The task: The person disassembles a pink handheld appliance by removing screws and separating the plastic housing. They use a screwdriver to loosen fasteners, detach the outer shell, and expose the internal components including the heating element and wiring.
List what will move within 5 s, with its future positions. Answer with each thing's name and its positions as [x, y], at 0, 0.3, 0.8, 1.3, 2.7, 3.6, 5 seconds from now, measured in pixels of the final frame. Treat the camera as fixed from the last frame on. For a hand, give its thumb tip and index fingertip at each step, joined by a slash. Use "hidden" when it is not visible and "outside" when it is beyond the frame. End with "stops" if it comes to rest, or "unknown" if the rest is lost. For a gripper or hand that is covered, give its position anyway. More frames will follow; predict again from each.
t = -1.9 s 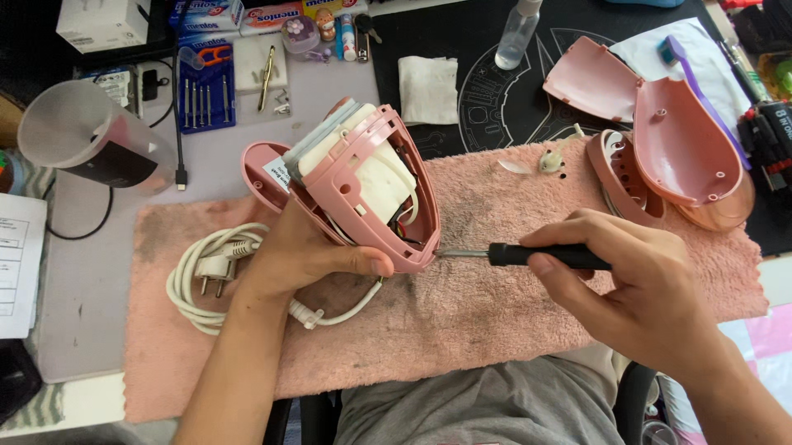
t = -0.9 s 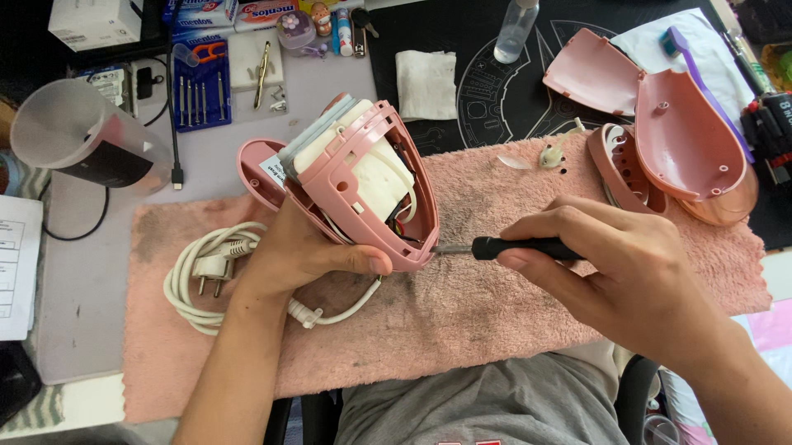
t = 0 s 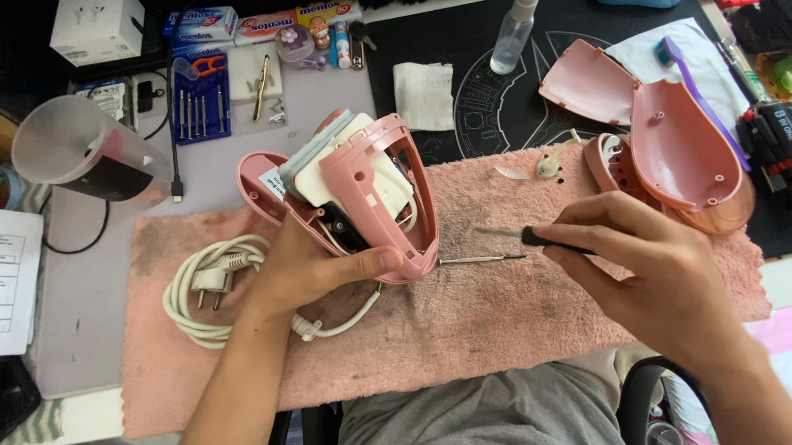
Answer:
pink appliance body with white heating plate: [340, 195] [341, 195] [336, 196] [351, 193] [360, 185] stops
pink plastic housing frame: [379, 198] [378, 198] [375, 205] [548, 151] [678, 239] [675, 173] [536, 148]
black-handled screwdriver: [540, 236] [530, 241] [566, 265] hidden hidden hidden [674, 277]
left hand: [397, 254]/[334, 119] [395, 262]/[333, 123] [344, 270]/[362, 153] [387, 251]/[328, 111] [574, 211]/[582, 187] [565, 266]/[572, 239] [530, 246]/[541, 232]
right hand: [551, 258]/[532, 236] [496, 262]/[496, 223] [405, 294]/[442, 141] [490, 247]/[523, 128] [580, 289]/[701, 154] [576, 239]/[563, 182] [634, 283]/[622, 268]

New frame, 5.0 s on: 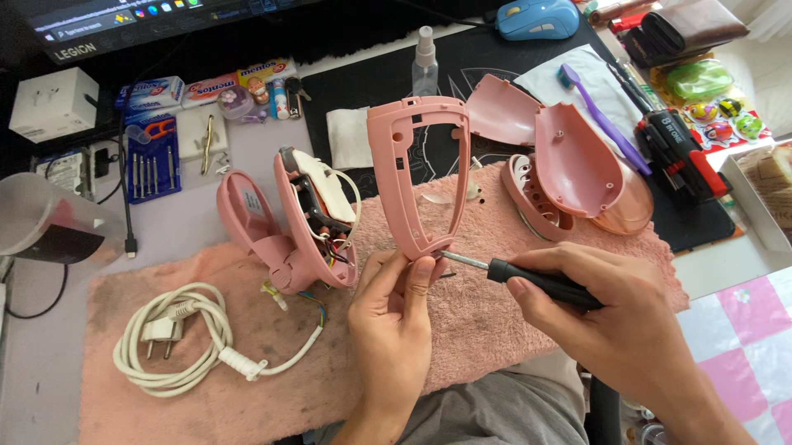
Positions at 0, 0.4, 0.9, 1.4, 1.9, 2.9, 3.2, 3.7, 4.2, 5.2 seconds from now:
pink plastic housing frame: [420, 176] [428, 177] [440, 181] [442, 182] [429, 180] [414, 167] [396, 173] [305, 102] [35, 81] [146, 81]
black-handled screwdriver: [522, 277] [517, 273] [517, 266] [514, 265] [513, 267] [471, 245] [466, 248] [483, 267] stops
left hand: [425, 262]/[436, 248] [431, 262]/[435, 250] [435, 261]/[444, 244] [433, 262]/[441, 247] [429, 261]/[434, 247] [420, 259]/[410, 241] [419, 269]/[412, 255] [257, 259]/[214, 222] [47, 208]/[27, 189] [104, 209]/[70, 193]
right hand: [514, 286]/[508, 273] [512, 279]/[510, 270] [521, 283]/[520, 215] [524, 260]/[513, 251] [511, 277]/[501, 250] [472, 260]/[471, 249] [427, 257]/[429, 246] [307, 220]/[297, 218] [129, 175]/[135, 182] [171, 196]/[181, 192]

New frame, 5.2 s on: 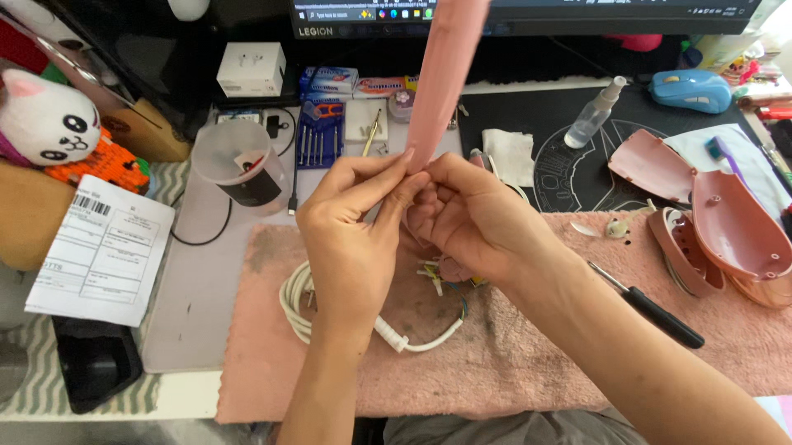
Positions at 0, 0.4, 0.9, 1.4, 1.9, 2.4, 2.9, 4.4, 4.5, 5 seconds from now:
pink appliance body with white heating plate: [453, 257] [453, 257] [453, 257] [453, 257] [453, 257] [453, 257] [468, 220] [440, 243] [440, 241] [448, 238]
pink plastic housing frame: [445, 74] [348, 66] [224, 68] [581, 157] [703, 220] [690, 181] stops
black-handled screwdriver: [648, 307] [648, 307] [648, 307] [648, 307] [648, 307] [648, 307] [632, 280] [608, 317] [599, 316] [609, 285]
left hand: [421, 171]/[409, 151] [356, 154]/[339, 137] [290, 150]/[271, 156] [577, 302]/[554, 236] [531, 232]/[526, 221] [505, 217]/[471, 185] [529, 196]/[457, 155] [439, 208]/[448, 198] [438, 205]/[445, 192] [428, 203]/[439, 187]
right hand: [419, 173]/[427, 172] [406, 144]/[405, 149] [382, 121]/[396, 134] [732, 174]/[695, 149] outside [739, 257]/[725, 240] [622, 309]/[617, 293] [601, 319]/[584, 297] [589, 329]/[580, 297] [618, 287]/[619, 320]

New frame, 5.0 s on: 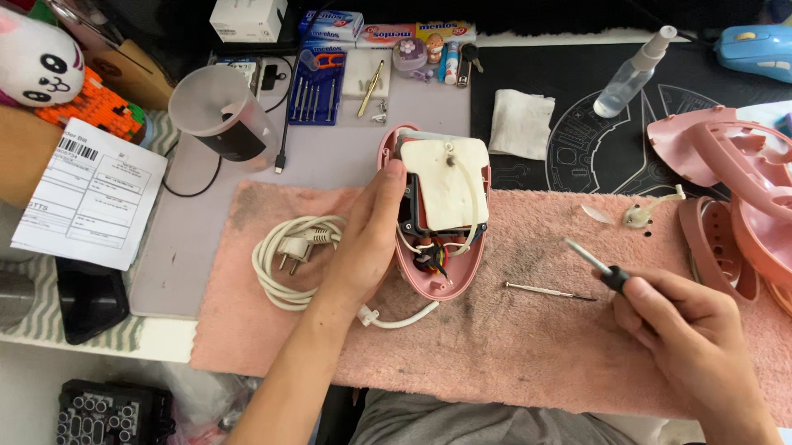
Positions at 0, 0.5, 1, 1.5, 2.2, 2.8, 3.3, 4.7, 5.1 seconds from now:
pink appliance body with white heating plate: [438, 210] [410, 208] [421, 214] [425, 214] [446, 213] [460, 215] [468, 222] [460, 216] [464, 216]
black-handled screwdriver: [616, 279] [633, 277] [630, 278] [612, 294] [576, 261] [556, 247] [537, 248] [589, 238] [594, 244]
left hand: [398, 168]/[424, 151] [351, 164]/[397, 142] [359, 173]/[414, 151] [358, 172]/[422, 154] [391, 178]/[435, 148] [416, 185]/[453, 163] [422, 183]/[458, 175] [410, 183]/[424, 153] [410, 181]/[424, 154]
right hand: [625, 283]/[620, 321] [651, 284]/[616, 266] [648, 284]/[614, 271] [611, 298]/[590, 278] [558, 269]/[549, 237] [548, 237]/[608, 307] [576, 272]/[525, 242] [570, 238]/[564, 228] [574, 246]/[568, 237]

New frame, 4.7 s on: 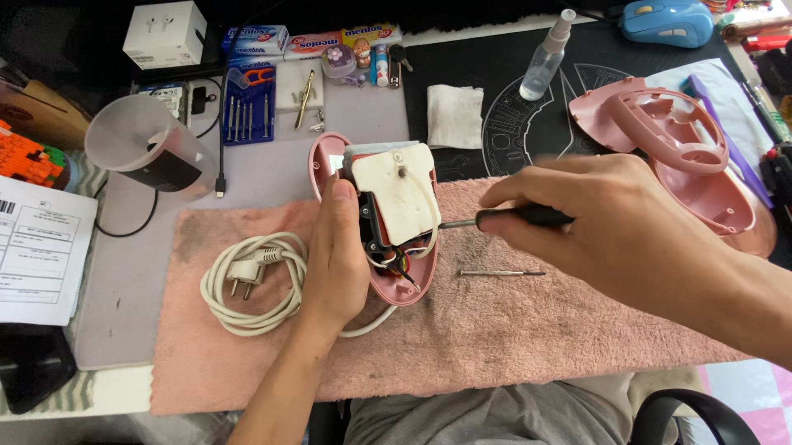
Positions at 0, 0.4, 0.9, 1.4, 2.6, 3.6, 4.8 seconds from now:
black-handled screwdriver: [510, 219] [518, 223] [518, 224] [526, 220] [508, 187] [492, 184] [593, 239]
left hand: [340, 191]/[356, 158] [339, 188]/[356, 159] [336, 185]/[360, 155] [336, 188]/[355, 159] [351, 184]/[371, 155] [354, 179]/[387, 164] [401, 190]/[397, 174]
right hand: [494, 222]/[490, 212] [498, 228]/[495, 220] [512, 234]/[490, 207] [514, 232]/[499, 211] [493, 196]/[542, 241] [493, 171]/[505, 187] [412, 180]/[415, 164]

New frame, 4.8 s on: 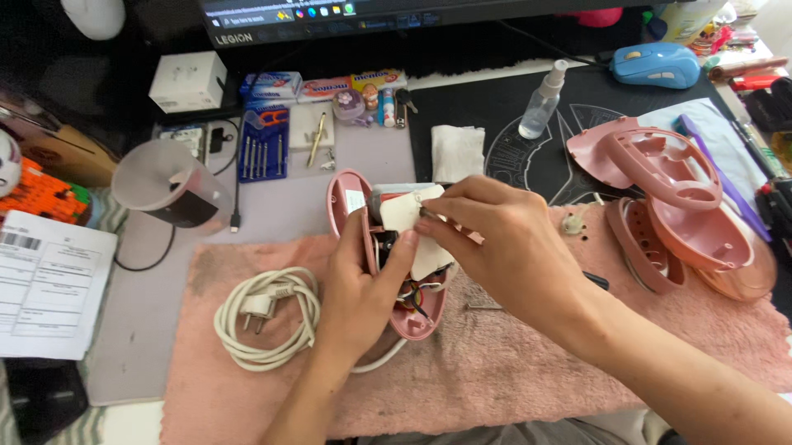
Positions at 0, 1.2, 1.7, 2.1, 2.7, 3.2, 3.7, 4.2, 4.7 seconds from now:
pink appliance body with white heating plate: [396, 251] [402, 249] [398, 249] [399, 249] [399, 248] [409, 251] [410, 251] [414, 250] [419, 248]
black-handled screwdriver: [594, 281] [594, 281] [594, 281] [556, 266] [575, 261] [549, 243] [548, 245] [544, 233] [563, 256]
left hand: [411, 232]/[406, 214] [404, 229]/[403, 207] [395, 229]/[394, 201] [392, 230]/[391, 204] [381, 232]/[383, 201] [404, 238]/[404, 211] [407, 237]/[406, 210] [414, 235]/[411, 212] [417, 233]/[413, 210]
right hand: [422, 222]/[424, 207] [445, 258]/[444, 255] [573, 264]/[546, 268] [569, 292]/[575, 255] [582, 266]/[566, 243] [558, 241]/[556, 232] [554, 246]/[553, 231] [511, 267]/[528, 209] [532, 270]/[529, 247]

